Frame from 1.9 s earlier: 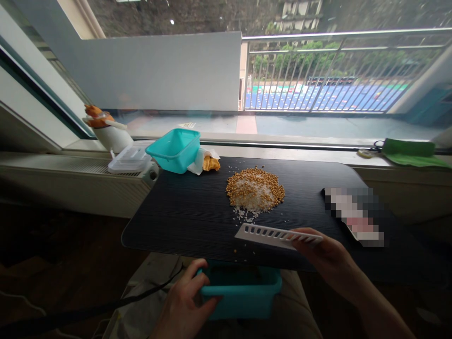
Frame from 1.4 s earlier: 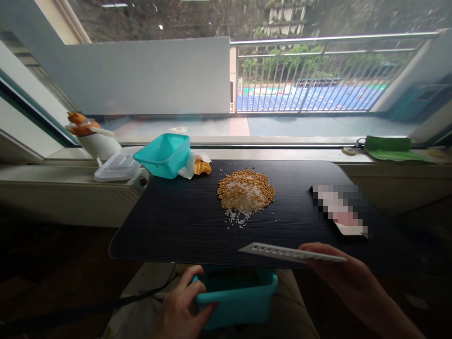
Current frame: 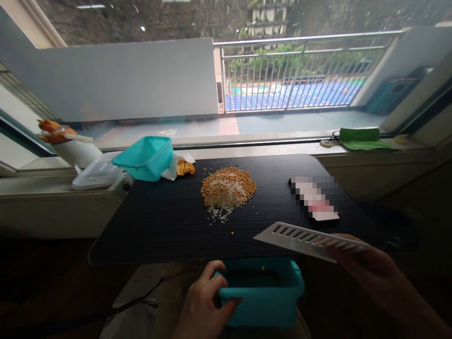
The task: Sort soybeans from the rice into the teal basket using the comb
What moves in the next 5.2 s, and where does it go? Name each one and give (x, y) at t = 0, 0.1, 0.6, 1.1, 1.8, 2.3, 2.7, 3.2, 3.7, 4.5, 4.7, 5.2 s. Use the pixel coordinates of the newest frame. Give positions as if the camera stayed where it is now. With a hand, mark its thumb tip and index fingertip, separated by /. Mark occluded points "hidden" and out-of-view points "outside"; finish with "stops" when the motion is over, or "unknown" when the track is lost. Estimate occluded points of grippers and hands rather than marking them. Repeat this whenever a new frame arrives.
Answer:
white slotted plastic comb: (309, 242) (295, 232) (270, 228) (279, 195) (313, 222) (320, 244) (300, 240) (283, 199) (284, 205) (274, 216) (276, 202) (278, 215)
teal plastic basket: (258, 291) (254, 291) (228, 291) (230, 289) (264, 292) (273, 293) (269, 293) (258, 293) (252, 292) (231, 290) (233, 291) (236, 290)
left hand: (230, 294)/(227, 301) (227, 294)/(224, 300) (198, 299)/(195, 303) (198, 300)/(196, 302) (230, 299)/(228, 302) (240, 302)/(235, 304) (234, 303)/(231, 305) (222, 304)/(220, 307) (217, 300)/(216, 303) (198, 299)/(197, 302) stops
right hand: (329, 249)/(321, 243) (311, 240)/(305, 235) (284, 232)/(277, 227) (290, 200)/(288, 198) (327, 229)/(321, 223) (344, 254)/(334, 248) (320, 242)/(311, 238) (295, 204)/(292, 202) (297, 210)/(292, 208) (287, 222)/(282, 217) (287, 206)/(285, 204) (290, 218)/(287, 216)

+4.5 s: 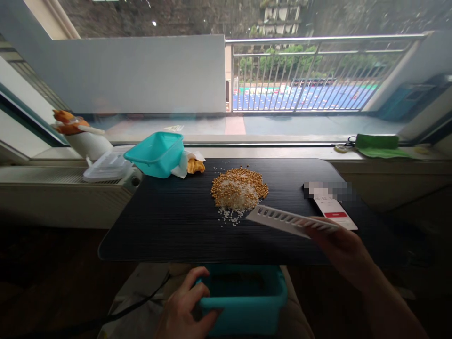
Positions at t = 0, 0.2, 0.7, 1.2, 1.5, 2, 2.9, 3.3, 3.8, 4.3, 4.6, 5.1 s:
white slotted plastic comb: (291, 222) (292, 208) (294, 222) (303, 226) (293, 206) (293, 213) (286, 257) (256, 210) (272, 220) (292, 247) (272, 226) (279, 258)
right hand: (306, 230)/(299, 224) (305, 213)/(302, 211) (309, 227)/(304, 223) (320, 234)/(315, 229) (307, 211)/(301, 209) (307, 220)/(302, 218) (304, 255)/(295, 252) (269, 214)/(266, 212) (285, 225)/(280, 221) (311, 255)/(304, 247) (288, 232)/(282, 229) (294, 259)/(287, 262)

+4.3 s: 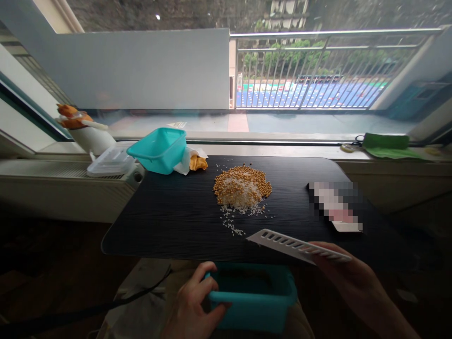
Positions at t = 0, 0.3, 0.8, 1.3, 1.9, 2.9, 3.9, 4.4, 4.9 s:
white slotted plastic comb: (295, 248) (275, 225) (282, 258) (261, 257) (306, 194) (342, 254) (328, 254) (290, 243) (364, 267)
teal plastic basket: (251, 294) (249, 294) (247, 294) (238, 293) (245, 292) (272, 301) (253, 299) (235, 301) (313, 306)
left hand: (216, 300)/(216, 302) (214, 300)/(214, 303) (214, 298)/(210, 304) (203, 299)/(202, 303) (208, 299)/(209, 301) (236, 305)/(234, 309) (221, 301)/(216, 306) (201, 312)/(199, 314) (273, 308)/(272, 309)
right hand: (315, 256)/(308, 247) (292, 232)/(285, 228) (298, 260)/(290, 263) (276, 252)/(270, 258) (321, 203)/(317, 200) (366, 266)/(358, 259) (355, 264)/(341, 253) (309, 251)/(299, 245) (394, 276)/(376, 265)

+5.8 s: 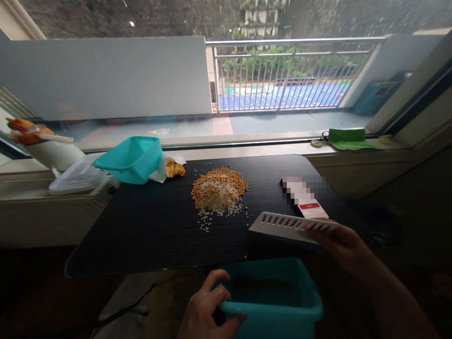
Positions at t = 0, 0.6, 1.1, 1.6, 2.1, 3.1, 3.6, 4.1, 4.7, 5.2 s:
white slotted plastic comb: (292, 228) (281, 209) (265, 254) (278, 206) (279, 216) (213, 200) (212, 207) (206, 201) (198, 222) (176, 268)
teal plastic basket: (270, 299) (256, 300) (242, 305) (243, 304) (244, 303) (208, 299) (203, 299) (194, 299) (181, 296) (167, 300)
left hand: (233, 312)/(229, 311) (218, 317)/(216, 318) (209, 320)/(202, 326) (208, 320)/(202, 325) (207, 321)/(203, 324) (171, 324)/(168, 324) (168, 319)/(165, 320) (159, 317)/(155, 319) (144, 310)/(143, 314) (134, 311)/(128, 320)
right hand: (308, 231)/(302, 228) (292, 213)/(288, 211) (283, 251)/(275, 249) (288, 210)/(285, 208) (292, 222)/(288, 217) (222, 202)/(223, 203) (222, 208)/(222, 210) (216, 204)/(216, 206) (207, 226)/(207, 225) (193, 260)/(188, 270)

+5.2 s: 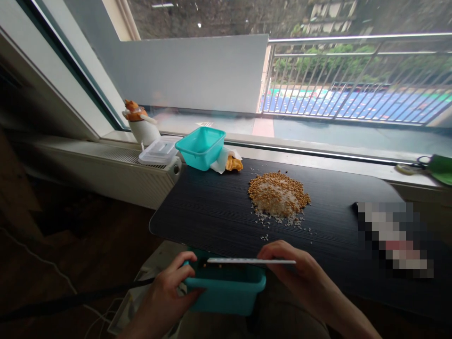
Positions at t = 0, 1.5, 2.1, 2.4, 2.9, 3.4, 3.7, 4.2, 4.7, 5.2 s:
white slotted plastic comb: (250, 261) (299, 261) (308, 224) (292, 214) (274, 244) (356, 231) (355, 236) (342, 248) (364, 266) (355, 213)
teal plastic basket: (225, 284) (260, 300) (260, 299) (256, 298) (249, 295) (282, 309) (288, 312) stops
left hand: (197, 282)/(193, 288) (225, 295)/(225, 298) (222, 295)/(224, 298) (221, 294)/(222, 295) (215, 292)/(215, 296) (242, 307)/(243, 306) (248, 309)/(250, 309) stops
right hand: (270, 261)/(262, 268) (325, 264)/(312, 260) (325, 233)/(316, 229) (308, 220)/(304, 220) (291, 249)/(283, 249) (377, 243)/(367, 236) (373, 247)/(362, 240) (367, 261)/(352, 254) (390, 280)/(373, 267) (371, 221)/(364, 221)

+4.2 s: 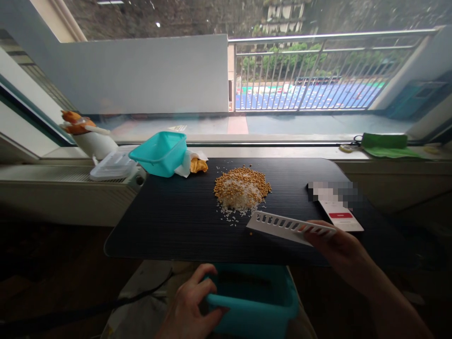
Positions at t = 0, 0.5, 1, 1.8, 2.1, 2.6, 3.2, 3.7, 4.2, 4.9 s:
white slotted plastic comb: (290, 228) (306, 240) (302, 194) (346, 245) (349, 247) (317, 258) (338, 213) (349, 218) (349, 227) (348, 243)
teal plastic basket: (251, 299) (254, 298) (255, 298) (281, 304) (294, 305) (289, 306) (300, 305) (299, 305) (297, 303) (302, 307)
left hand: (215, 305)/(214, 306) (219, 304)/(216, 306) (215, 306)/(217, 307) (243, 311)/(242, 311) (255, 310)/(253, 312) (250, 311)/(247, 313) (258, 310)/(258, 312) stops
right hand: (306, 235)/(299, 231) (324, 246)/(314, 238) (313, 199)/(310, 199) (371, 258)/(357, 249) (374, 263)/(361, 253) (339, 257)/(326, 251) (352, 219)/(346, 216) (362, 227)/(355, 221) unknown

